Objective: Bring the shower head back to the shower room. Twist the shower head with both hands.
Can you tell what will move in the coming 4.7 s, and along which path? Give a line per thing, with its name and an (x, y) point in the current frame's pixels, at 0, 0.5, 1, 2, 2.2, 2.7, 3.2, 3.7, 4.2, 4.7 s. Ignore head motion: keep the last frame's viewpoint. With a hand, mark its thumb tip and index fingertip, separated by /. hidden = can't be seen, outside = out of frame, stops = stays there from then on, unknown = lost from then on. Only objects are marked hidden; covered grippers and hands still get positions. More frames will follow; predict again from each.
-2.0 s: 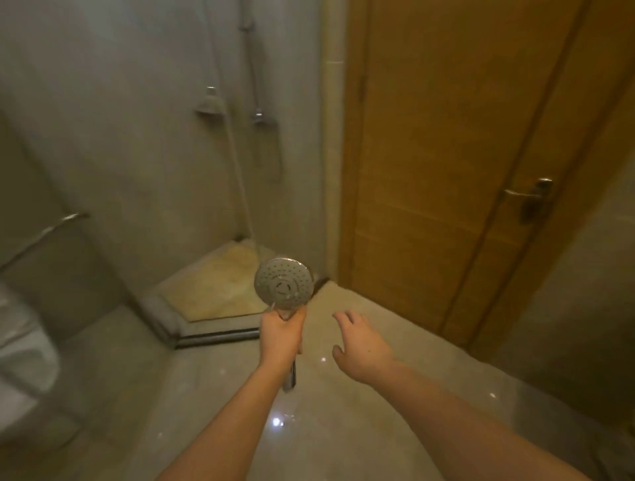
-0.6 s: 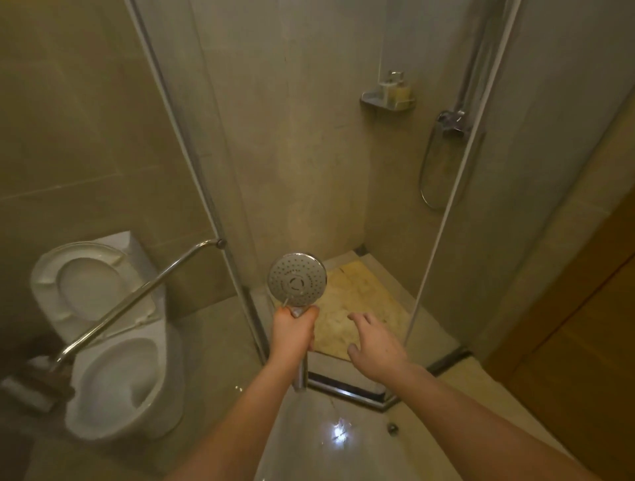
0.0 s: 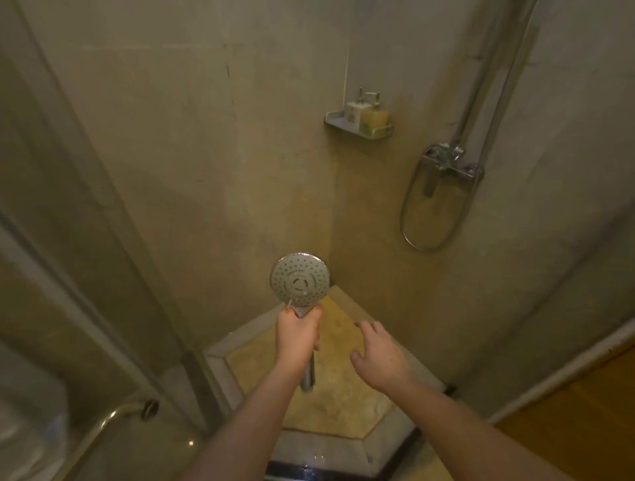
chrome handheld shower head: (301, 299) (328, 208) (403, 130) (471, 29) (479, 22) (485, 28) (480, 32) (470, 30) (423, 58) (362, 84)
flexible metal shower hose: (460, 218) (460, 218) (460, 218) (460, 218) (495, 153) (498, 149) (503, 146) (503, 157) (446, 240) (399, 269)
left hand: (316, 310)/(315, 323) (340, 221)/(338, 225) (415, 143)/(412, 144) (485, 39)/(476, 45) (491, 31)/(479, 41) (496, 36)/(490, 39) (490, 38)/(486, 41) (484, 37)/(475, 44) (440, 54)/(435, 66) (385, 76)/(380, 89)
right hand: (353, 347)/(355, 321) (355, 256)/(360, 236) (427, 148)/(444, 137) outside outside outside outside outside (442, 92)/(440, 109) (389, 131)/(391, 135)

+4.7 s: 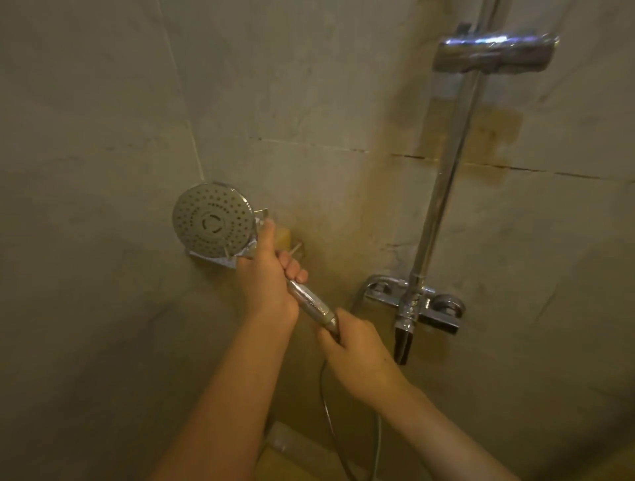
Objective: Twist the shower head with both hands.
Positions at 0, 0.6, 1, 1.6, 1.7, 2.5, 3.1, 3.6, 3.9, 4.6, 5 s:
chrome handheld shower head: (234, 247) (204, 292) (199, 293) (229, 271) (229, 276) (238, 261) (240, 274) (256, 262) (232, 285) (247, 289) (239, 300)
flexible metal shower hose: (377, 451) (397, 443) (357, 469) (352, 469) outside outside outside outside outside outside (345, 338)
left hand: (277, 219)/(277, 249) (246, 277)/(238, 300) (244, 278)/(238, 301) (266, 263)/(257, 272) (264, 270)/(255, 284) (279, 263)/(261, 288) (272, 272)/(263, 285) (294, 283)/(278, 285) (277, 285)/(266, 289) (268, 281)/(269, 294) (275, 287)/(267, 316)
right hand: (320, 326)/(330, 339) (297, 354)/(310, 359) (290, 363)/(309, 369) (273, 362)/(285, 377) (267, 374)/(282, 383) (263, 383)/(288, 378) (267, 369)/(279, 377) (275, 373)/(299, 379) (282, 364)/(299, 383) (281, 389)/(303, 406) (274, 397)/(292, 418)

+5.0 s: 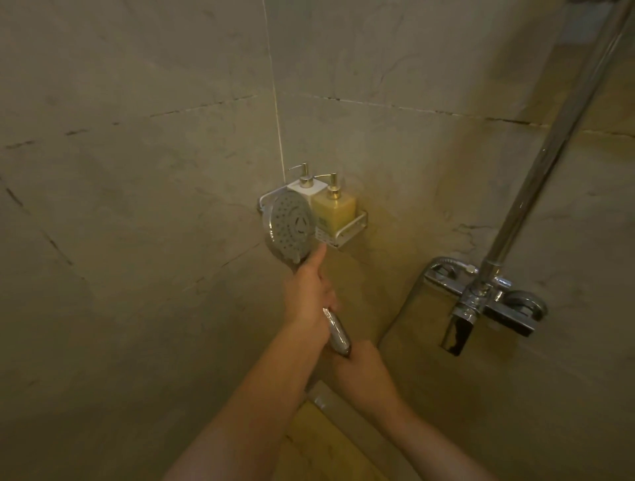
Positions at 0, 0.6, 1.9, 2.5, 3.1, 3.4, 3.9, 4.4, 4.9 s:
chrome handheld shower head: (297, 255) (295, 241) (294, 244) (290, 262) (293, 288) (300, 263) (295, 231) (300, 242) (321, 237)
flexible metal shower hose: (397, 317) (377, 456) (344, 455) (406, 302) (391, 443) (384, 455) (351, 473) (362, 439) (351, 476)
left hand: (332, 248)/(321, 274) (279, 236)/(325, 243) (336, 270)/(341, 284) (325, 261)/(292, 264) (324, 287)/(327, 291) (339, 280)/(320, 293) (342, 256)/(334, 258) (349, 255)/(334, 268) (361, 261)/(336, 286)
right hand: (317, 350)/(331, 373) (322, 335)/(341, 355) (301, 377)/(332, 378) (349, 317)/(355, 321) (349, 344)/(353, 355) (326, 355)/(336, 359) (292, 358)/(333, 359) (335, 344)/(343, 364) (315, 358)/(328, 363)

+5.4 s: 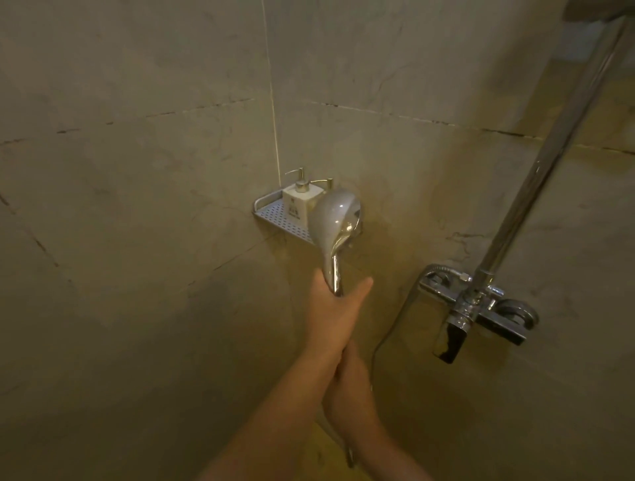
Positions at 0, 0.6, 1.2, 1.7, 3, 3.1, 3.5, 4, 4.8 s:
chrome handheld shower head: (330, 249) (333, 243) (339, 250) (359, 270) (368, 281) (362, 279) (333, 272) (289, 275) (199, 272)
flexible metal shower hose: (350, 458) (349, 459) (379, 380) (345, 451) (357, 466) (356, 466) (336, 473) (341, 454) (294, 412)
chrome faucet lever: (452, 343) (452, 343) (452, 343) (452, 343) (447, 346) (449, 350) (445, 350) stops
left hand: (374, 279)/(351, 276) (368, 273)/(352, 269) (379, 269)/(359, 283) (370, 299)/(363, 307) (377, 313)/(376, 319) (371, 310)/(370, 316) (340, 299)/(342, 306) (290, 299)/(288, 311) (202, 296)/(197, 309)
right hand: (321, 353)/(323, 331) (329, 357)/(326, 344) (329, 358)/(333, 335) (433, 393)/(442, 401) (446, 312)/(438, 333) (447, 310)/(438, 337) (446, 304)/(439, 336) stops

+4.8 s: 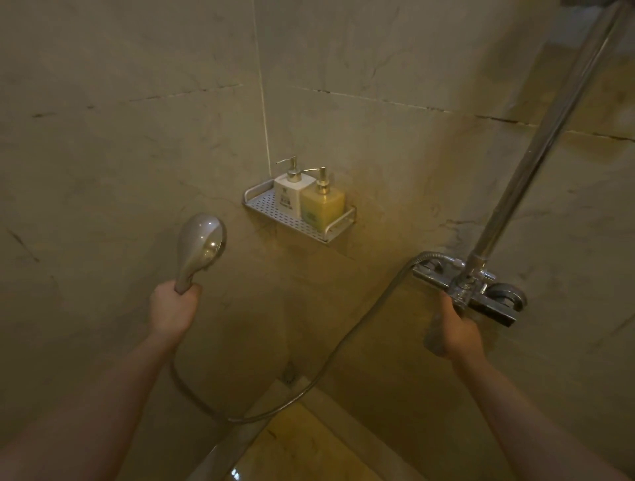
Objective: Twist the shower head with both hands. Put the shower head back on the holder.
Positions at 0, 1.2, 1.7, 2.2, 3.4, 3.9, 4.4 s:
chrome handheld shower head: (190, 264) (231, 267) (242, 267) (260, 268) (360, 246) (578, 197) outside
flexible metal shower hose: (293, 401) (310, 409) (315, 441) (316, 411) (347, 413) (462, 348) (612, 321)
chrome faucet lever: (439, 333) (437, 331) (437, 330) (438, 331) (465, 320) stops
left hand: (195, 289)/(191, 302) (235, 291)/(233, 303) (245, 292)/(241, 304) (263, 291)/(256, 302) (371, 269)/(366, 262) (558, 220)/(567, 231) outside
right hand: (439, 291)/(432, 317) (436, 303)/(433, 309) (435, 300)/(430, 312) (439, 294)/(428, 317) (424, 316)/(433, 331) (508, 265)/(516, 225) outside

